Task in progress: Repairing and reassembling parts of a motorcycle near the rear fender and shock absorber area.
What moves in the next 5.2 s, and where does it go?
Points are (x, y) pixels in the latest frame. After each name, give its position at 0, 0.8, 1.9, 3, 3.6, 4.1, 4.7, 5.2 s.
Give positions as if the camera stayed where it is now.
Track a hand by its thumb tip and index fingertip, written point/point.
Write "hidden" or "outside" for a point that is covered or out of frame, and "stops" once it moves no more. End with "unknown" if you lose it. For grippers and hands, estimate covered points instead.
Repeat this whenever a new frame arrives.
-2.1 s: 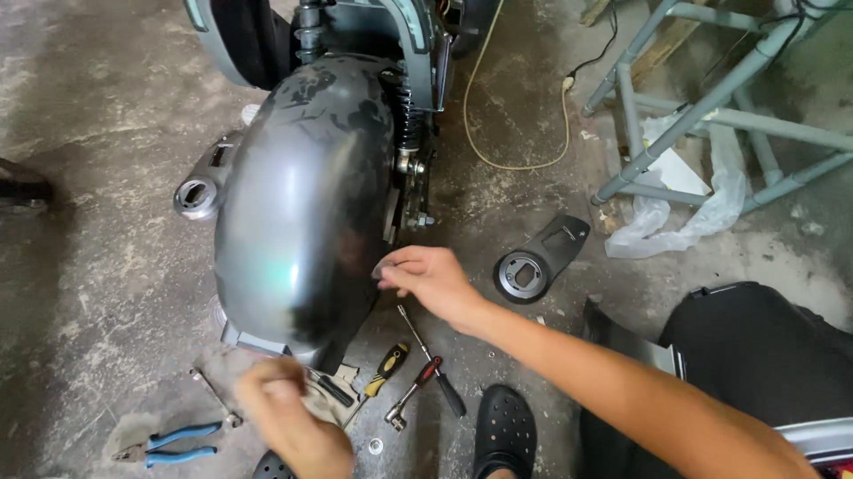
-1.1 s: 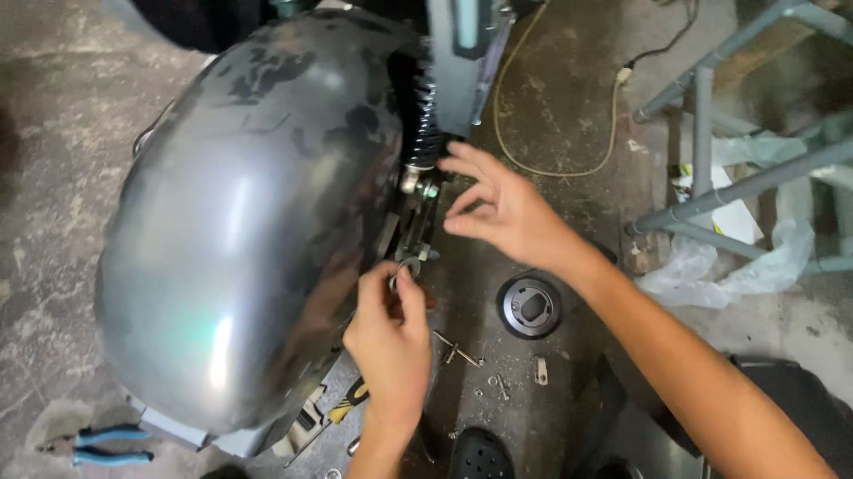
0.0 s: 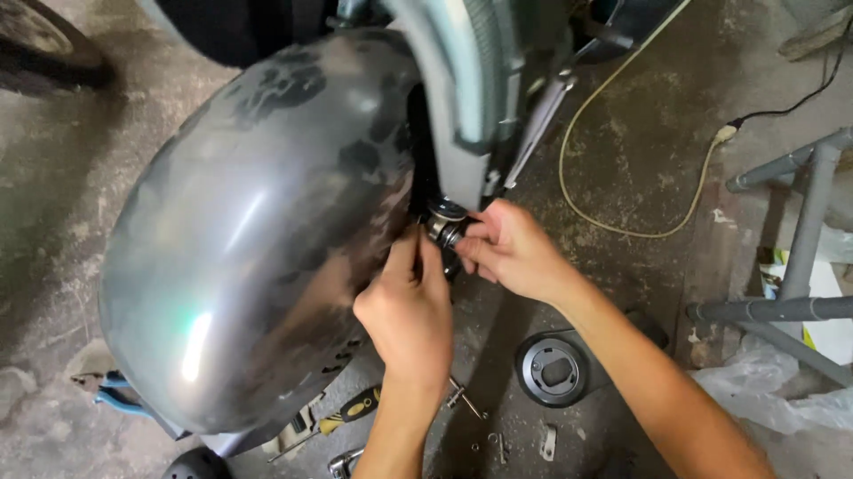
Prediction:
left hand: (425, 231)/(415, 219) (458, 239)/(435, 242) (449, 282)/(408, 238) (460, 292)/(404, 244) (413, 324)/(429, 322) (417, 303)/(445, 290) (428, 312)/(448, 312) (435, 311)/(457, 317)
right hand: (454, 241)/(446, 215) (459, 265)/(435, 228) (446, 256)/(441, 228) (451, 258)/(436, 230) (450, 249)/(440, 245) (455, 258)/(440, 246) (462, 260)/(450, 250) (452, 249)/(440, 232)

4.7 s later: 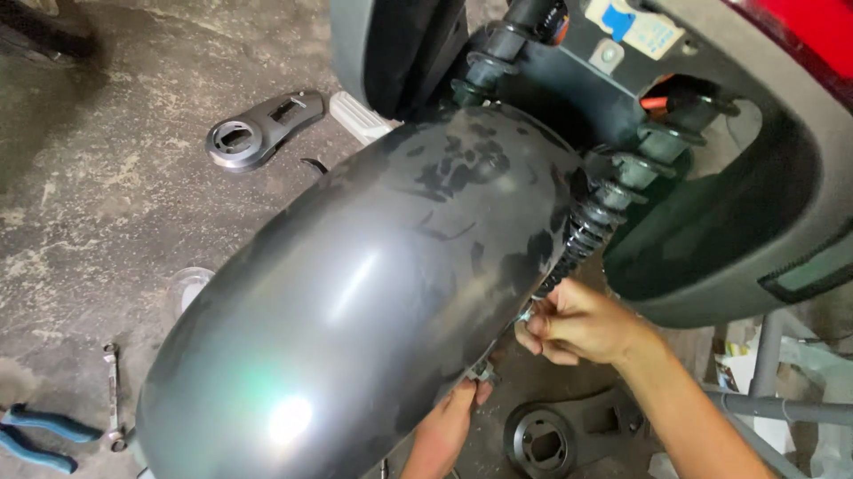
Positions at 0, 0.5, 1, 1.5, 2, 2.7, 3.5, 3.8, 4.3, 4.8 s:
small steel bolt: (526, 315) (523, 298) (530, 303) (533, 305) (542, 318) (542, 318) hidden hidden hidden hidden
small silver nut: hidden hidden hidden hidden (489, 423) (549, 391) (507, 299) (506, 297) (510, 309) hidden
left hand: (466, 367)/(484, 368) (471, 366)/(488, 374) (458, 385)/(471, 401) (438, 463)/(447, 444) (486, 440)/(490, 417) (502, 450)/(480, 411) (463, 461)/(455, 437) (427, 461)/(466, 442) (437, 473)/(485, 455) outside/(483, 451)
right hand: (526, 320)/(508, 308) (523, 308)/(504, 288) (525, 305)/(506, 297) (533, 306)/(507, 275) (551, 388)/(551, 347) (566, 397)/(556, 381) (520, 293)/(511, 286) (524, 292)/(529, 297) (522, 311)/(502, 300) (500, 312)/(507, 300)

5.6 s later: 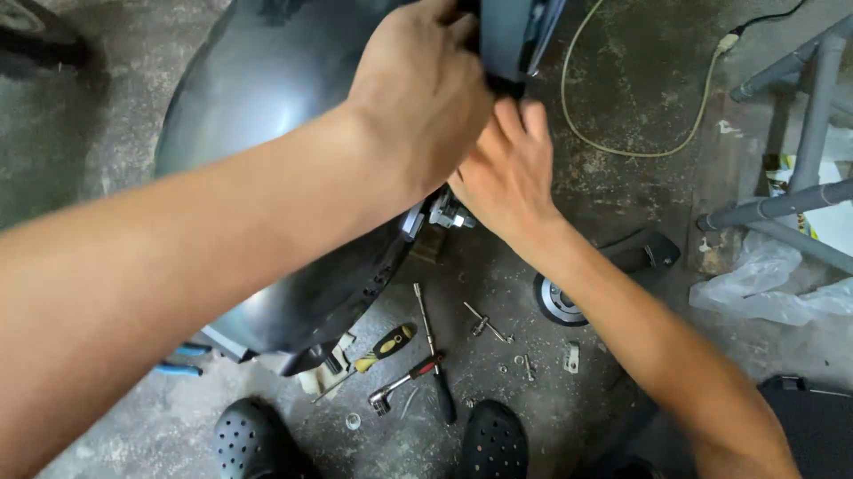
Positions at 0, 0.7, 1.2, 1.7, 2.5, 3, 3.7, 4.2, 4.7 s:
blue-handled pliers: (180, 361) (179, 362) (144, 329) outside (240, 108) (127, 218) (165, 149) (231, 134) (233, 162)
left hand: (449, 126)/(438, 113) (166, 361)/(181, 329) (141, 328)/(143, 301) (54, 202)/(78, 124) (393, 22)/outside (215, 32)/outside (244, 4)/(270, 71) (270, 12)/(307, 22) (270, 48)/(303, 60)
right hand: (450, 159)/(457, 145) (442, 158)/(440, 119) (446, 153)/(453, 126) (454, 147)/(458, 121) (450, 150)/(454, 124) (456, 159)/(455, 136) (463, 178)/(460, 127) (465, 159)/(455, 123) (475, 160)/(473, 132)

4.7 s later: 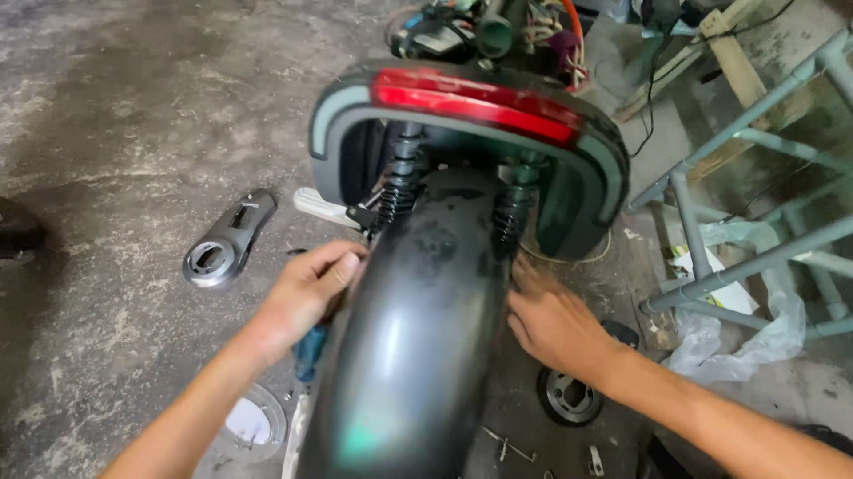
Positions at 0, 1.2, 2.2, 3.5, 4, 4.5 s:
blue-handled pliers: (311, 349) outside hidden outside outside (358, 375)
glossy dark grey rear fender: (416, 326) (367, 336) (316, 347) (409, 347) stops
left hand: (352, 255)/(370, 257) outside outside outside unknown
right hand: (514, 314)/(511, 295) (505, 330)/(498, 292) (498, 360)/(503, 282) (506, 358)/(509, 282) (543, 302)/(520, 291) (510, 326)/(516, 290)

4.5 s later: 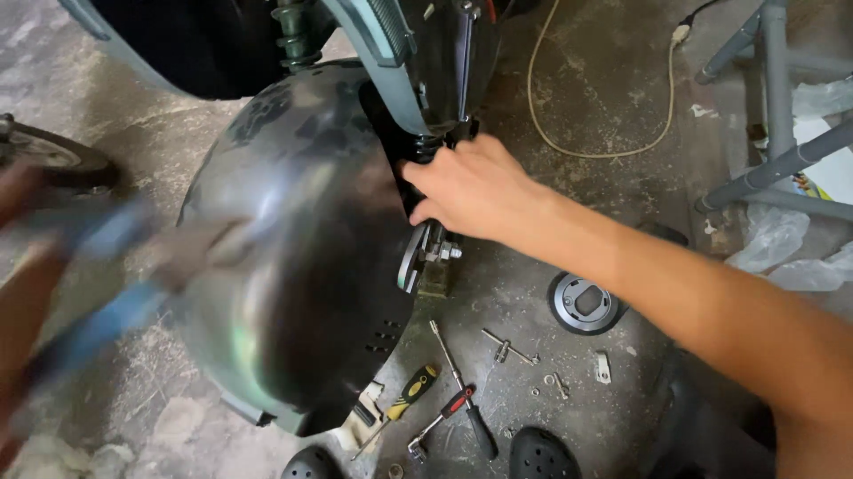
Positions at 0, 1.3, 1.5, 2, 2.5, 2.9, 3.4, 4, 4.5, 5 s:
blue-handled pliers: (133, 273) (282, 125) (305, 102) (311, 92) (323, 72) (331, 59) (326, 74) (308, 101) (311, 139) (308, 151)
left hand: (81, 208)/(88, 172) (300, 222)/(329, 126) (285, 220)/(310, 138) (317, 207)/(335, 116) (293, 151)/(290, 145) (306, 148)/(322, 99) (305, 169)/(332, 119) (272, 181)/(289, 133) (292, 208)/(327, 155) (286, 197)/(291, 161)
right hand: (420, 230)/(432, 190) (391, 188)/(410, 167) (396, 179)/(445, 150) (386, 194)/(401, 172) (391, 200)/(397, 168) (379, 209)/(391, 171) (381, 213)/(395, 178) (378, 200)/(395, 172) (366, 203)/(390, 170) (401, 222)/(404, 186)

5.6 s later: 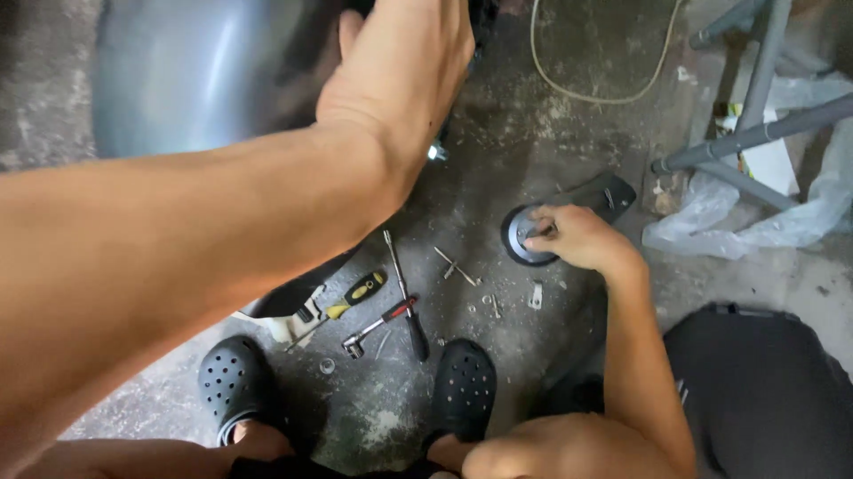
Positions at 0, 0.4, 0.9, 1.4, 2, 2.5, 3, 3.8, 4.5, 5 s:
blue-handled pliers: hidden hidden hidden hidden (458, 1) outside outside outside stops
silver offset ring wrench: (187, 276) (187, 276) (187, 276) (187, 276) (187, 276) (310, 236) (475, 183) (485, 70) (479, 81) (453, 134)
right hand: (527, 244)/(531, 219) (418, 323)/(408, 297) (408, 393)/(401, 379) (418, 374)/(413, 359) (74, 450)/(58, 438) (240, 382)/(223, 371) (513, 179)/(510, 182) (501, 45)/(519, 13) (473, 82)/(510, 37) (474, 122)/(469, 129)

